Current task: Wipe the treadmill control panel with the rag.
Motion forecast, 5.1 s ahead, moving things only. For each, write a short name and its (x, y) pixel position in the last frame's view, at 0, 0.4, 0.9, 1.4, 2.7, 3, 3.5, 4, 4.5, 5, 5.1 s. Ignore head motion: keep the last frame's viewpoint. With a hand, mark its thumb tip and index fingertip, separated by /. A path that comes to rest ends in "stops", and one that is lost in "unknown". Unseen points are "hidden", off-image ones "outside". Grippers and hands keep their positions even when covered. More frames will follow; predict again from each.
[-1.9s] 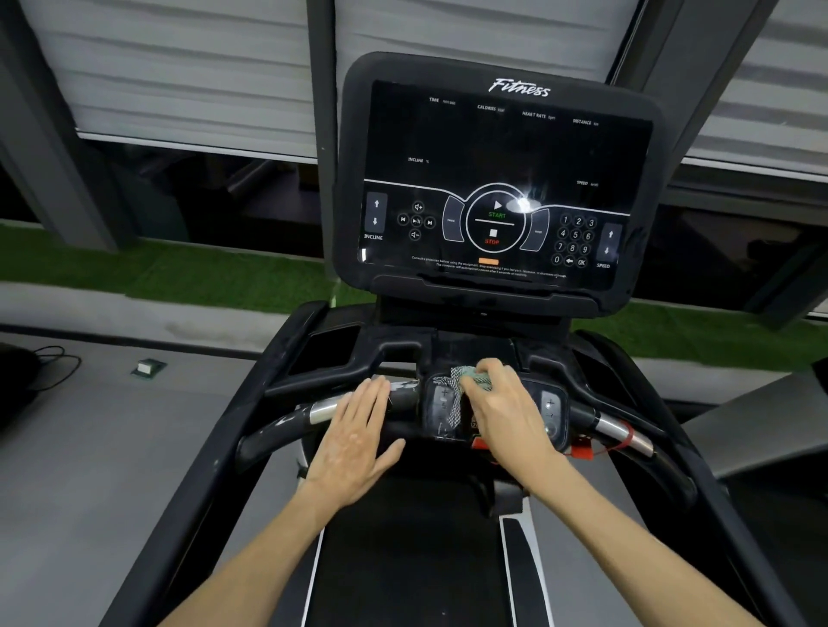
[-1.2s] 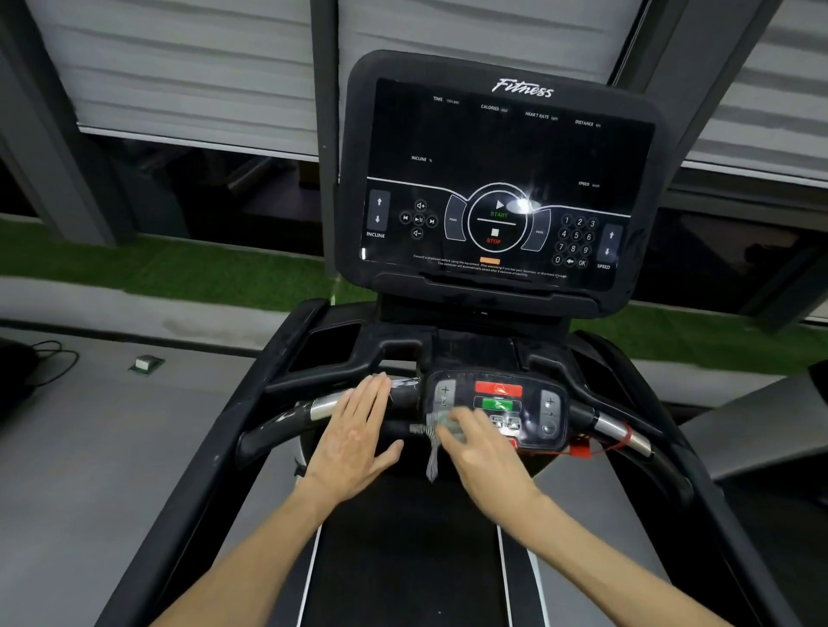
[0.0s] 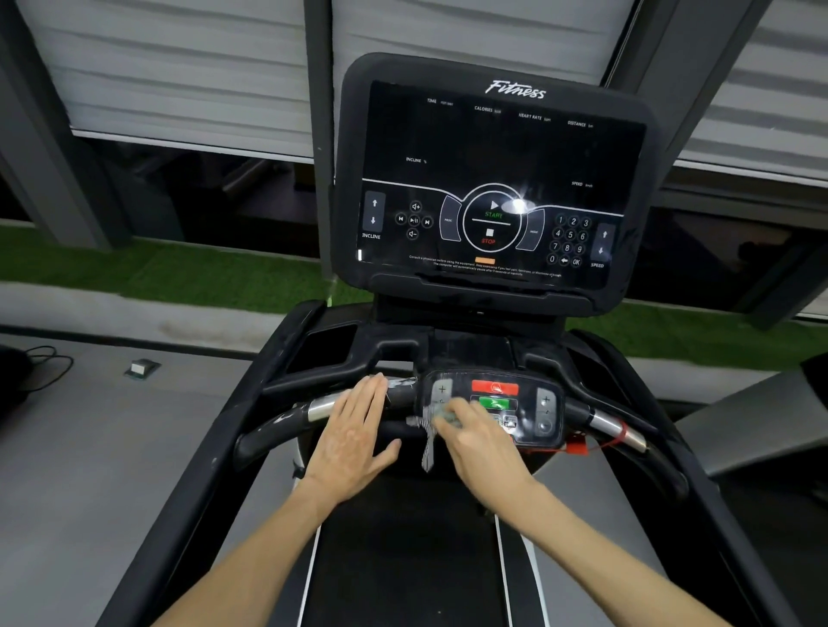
green rag with mesh side: (436, 419) (426, 432) (469, 438) (480, 440) (506, 383) (507, 386) (499, 379) (508, 380) (508, 369) (545, 385) (559, 383)
left hand: (394, 440)/(379, 382) (393, 440)/(378, 382) (394, 439)/(378, 382) (393, 439)/(378, 379) (496, 365)/(511, 350) (495, 369)/(504, 355) (487, 396)/(485, 347) (502, 369)/(488, 366) (502, 373)/(501, 376) (482, 434)/(482, 363) (457, 444)/(445, 352)
right hand: (457, 452)/(442, 431) (445, 469)/(429, 441) (499, 476)/(474, 440) (510, 479)/(486, 440) (540, 342)/(521, 346) (508, 379)/(518, 351) (514, 392)/(514, 355) (522, 381)/(515, 372) (510, 381)/(490, 380) (548, 403)/(542, 366) (575, 404)/(564, 363)

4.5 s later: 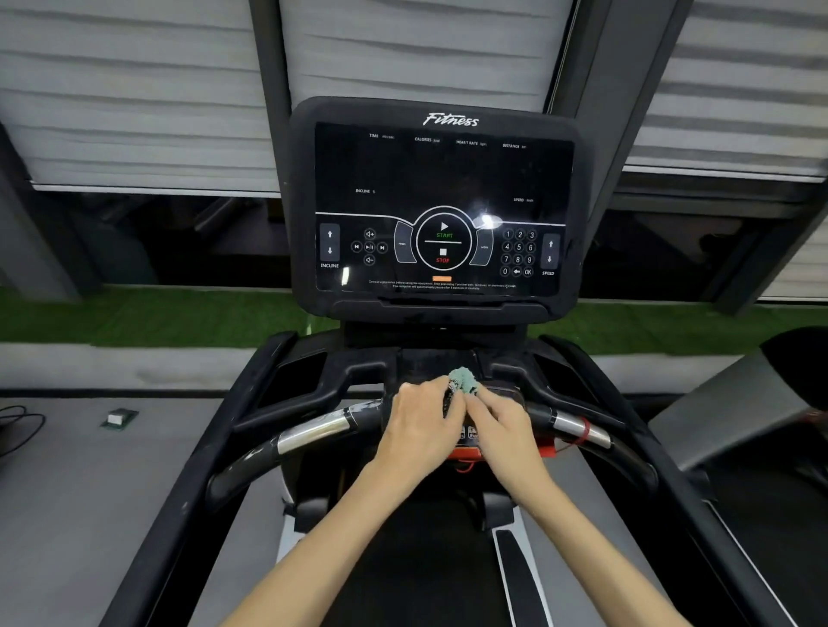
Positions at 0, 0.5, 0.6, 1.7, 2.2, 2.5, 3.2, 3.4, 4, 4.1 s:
green rag with mesh side: (462, 381) (501, 393) (515, 390) (492, 426) (455, 440) (478, 391) (458, 408) (456, 400) (436, 398) (407, 397)
left hand: (456, 386)/(457, 389) (445, 447)/(440, 379) (424, 461)/(404, 371) (405, 463)/(396, 377) (406, 462)/(397, 377) (406, 463)/(396, 378) (406, 461)/(397, 377) (407, 462)/(397, 376) (409, 464)/(395, 382) (408, 464)/(388, 381)
right hand: (464, 393)/(445, 394) (505, 410)/(496, 375) (532, 408)/(517, 370) (512, 454)/(500, 421) (476, 467)/(460, 434) (495, 415)/(485, 389) (481, 432)/(467, 408) (477, 423)/(464, 400) (455, 419)/(441, 399) (426, 423)/(411, 397)

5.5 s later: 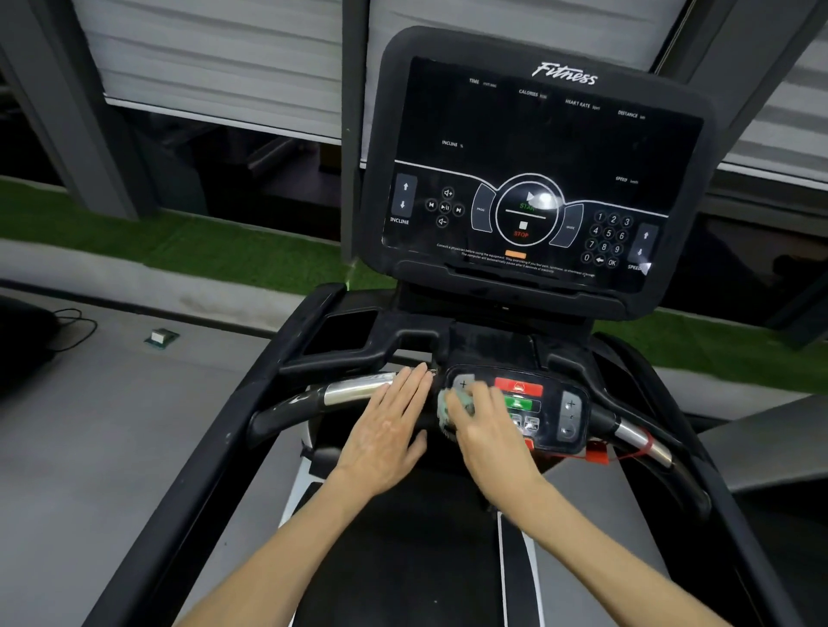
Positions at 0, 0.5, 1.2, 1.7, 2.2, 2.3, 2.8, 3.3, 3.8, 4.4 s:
green rag with mesh side: (450, 407) (448, 429) (446, 430) (441, 433) (486, 441) (524, 447) (546, 451) (576, 455) (563, 469) (592, 429)
right hand: (470, 443)/(455, 397) (468, 469)/(446, 420) (470, 464)/(453, 427) (466, 465)/(452, 433) (506, 474)/(494, 440) (541, 478)/(527, 446) (557, 491)/(550, 452) (584, 483)/(581, 449) (565, 472)/(566, 464) (598, 442)/(601, 419)

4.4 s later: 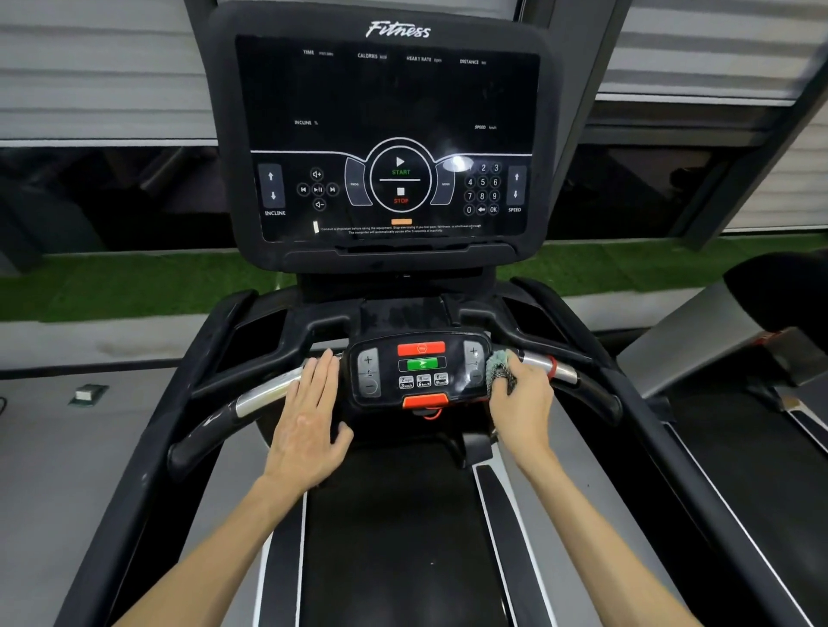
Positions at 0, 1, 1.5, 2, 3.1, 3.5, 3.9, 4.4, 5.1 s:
green rag with mesh side: (499, 370) (381, 327) (419, 324) (444, 322) (405, 324) (432, 324) (340, 342) (373, 332) (340, 339)
left hand: (341, 426)/(329, 359) (336, 418)/(331, 361) (354, 350)/(367, 315) (385, 343)/(386, 323) (346, 266)/(360, 237) stops
right hand: (505, 380)/(506, 358) (407, 326)/(373, 318) (440, 321)/(403, 314) (448, 325)/(425, 307) (418, 321)/(395, 307) (441, 326)/(417, 319) (359, 340)/(330, 340) (381, 329)/(363, 334) (358, 334)/(344, 340)

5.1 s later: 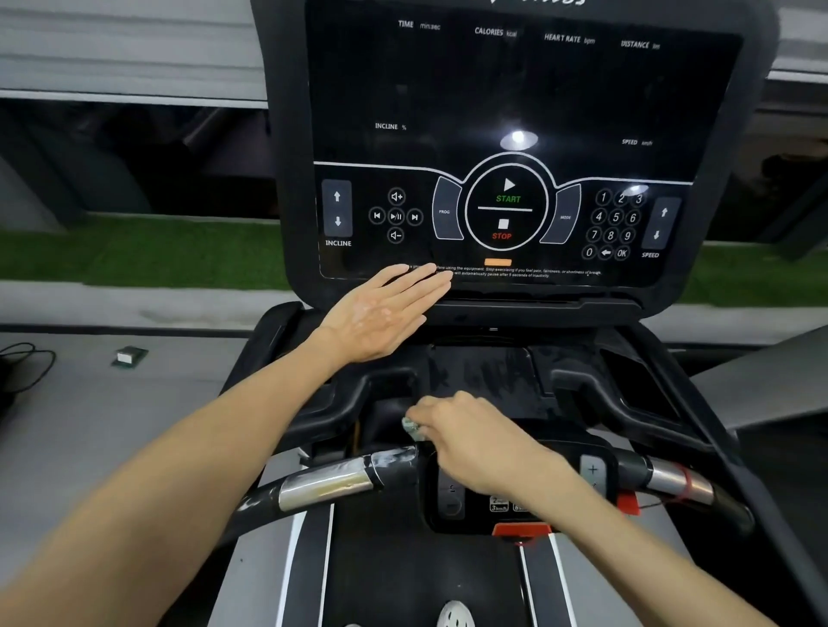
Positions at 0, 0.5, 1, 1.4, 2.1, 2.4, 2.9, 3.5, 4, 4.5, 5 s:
green rag with mesh side: (414, 428) (428, 418) (459, 417) (589, 423) (482, 417) (439, 447) (408, 442) (407, 432) (393, 445) (391, 453) (369, 437)
left hand: (422, 313)/(442, 275) (423, 312)/(443, 275) (423, 313)/(444, 274) (422, 313)/(442, 275) (422, 313)/(441, 274) (421, 313)/(441, 275) (403, 327)/(426, 285) (239, 452)/(240, 404) (202, 558)/(190, 513) (198, 557)/(187, 506) (194, 560)/(190, 510)
right hand: (438, 425)/(418, 428) (443, 415)/(422, 418) (473, 414)/(444, 407) (605, 427)/(577, 417) (532, 451)/(474, 414) (487, 483)/(422, 468) (455, 476)/(404, 451) (417, 460)/(402, 433) (413, 468)/(390, 428) (408, 464)/(385, 436) (387, 474)/(386, 470)

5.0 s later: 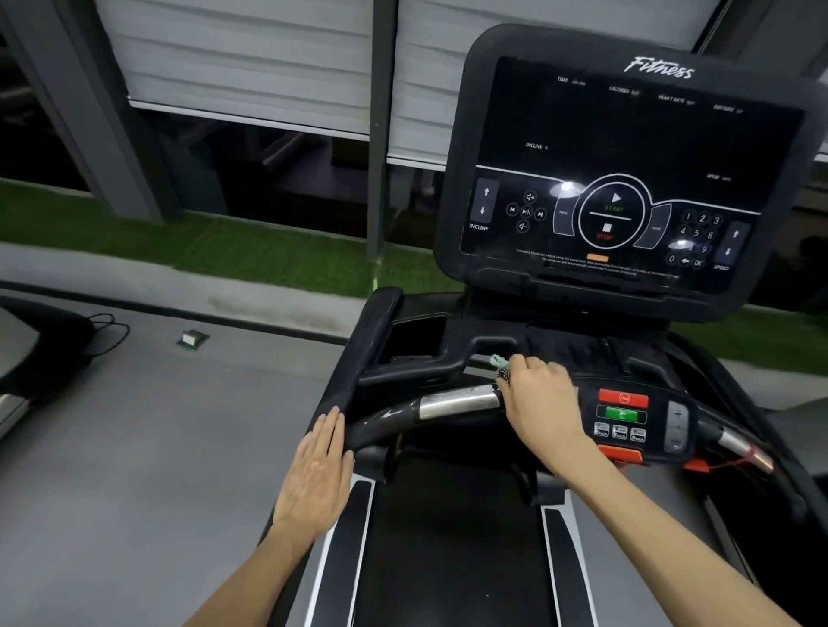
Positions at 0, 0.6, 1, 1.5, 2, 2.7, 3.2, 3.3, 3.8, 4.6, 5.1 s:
green rag with mesh side: (501, 366) (462, 382) (464, 383) (461, 384) (448, 388) (476, 372) (420, 391) (384, 409) (367, 414) (403, 399) (403, 400)
right hand: (509, 399)/(517, 389) (497, 430)/(471, 389) (505, 436)/(477, 396) (503, 435)/(483, 394) (495, 438)/(468, 393) (506, 426)/(496, 391) (449, 436)/(439, 401) (413, 444)/(399, 409) (381, 446)/(371, 410) (415, 450)/(406, 417) (404, 437)/(402, 414)

